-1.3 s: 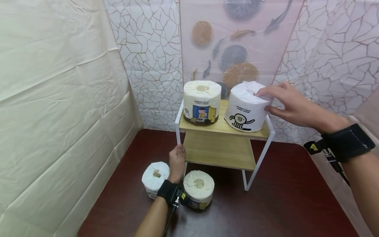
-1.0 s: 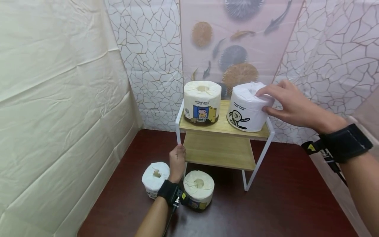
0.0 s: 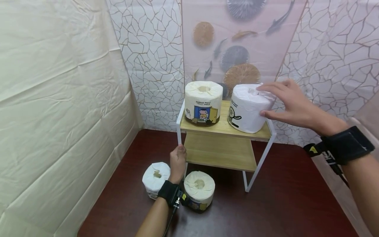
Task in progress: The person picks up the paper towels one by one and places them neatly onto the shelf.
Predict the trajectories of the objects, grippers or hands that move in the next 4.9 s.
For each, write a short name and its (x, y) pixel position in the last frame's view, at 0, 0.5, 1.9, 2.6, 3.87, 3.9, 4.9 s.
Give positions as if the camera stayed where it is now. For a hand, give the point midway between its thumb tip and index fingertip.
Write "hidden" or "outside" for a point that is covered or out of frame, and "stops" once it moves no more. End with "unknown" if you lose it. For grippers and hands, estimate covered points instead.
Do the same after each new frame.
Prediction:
right hand: (262, 104) (263, 106) (255, 106) (265, 105) (264, 106) (264, 106) (257, 106)

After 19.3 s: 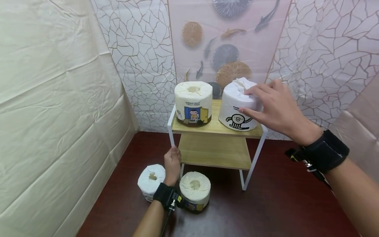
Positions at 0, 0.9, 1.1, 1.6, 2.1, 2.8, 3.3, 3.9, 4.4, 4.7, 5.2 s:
right hand: (245, 104) (246, 101) (247, 101) (248, 102) (248, 102) (256, 106) (259, 117) (263, 126) (266, 128) (267, 131) (268, 135)

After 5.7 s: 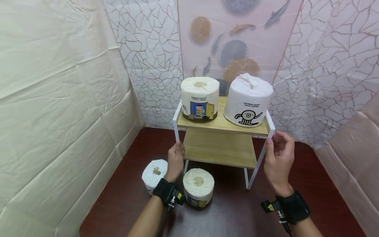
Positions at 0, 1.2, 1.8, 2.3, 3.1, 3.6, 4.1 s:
right hand: (275, 135) (267, 142) (264, 144) (263, 146) (260, 150) (260, 154) (261, 155)

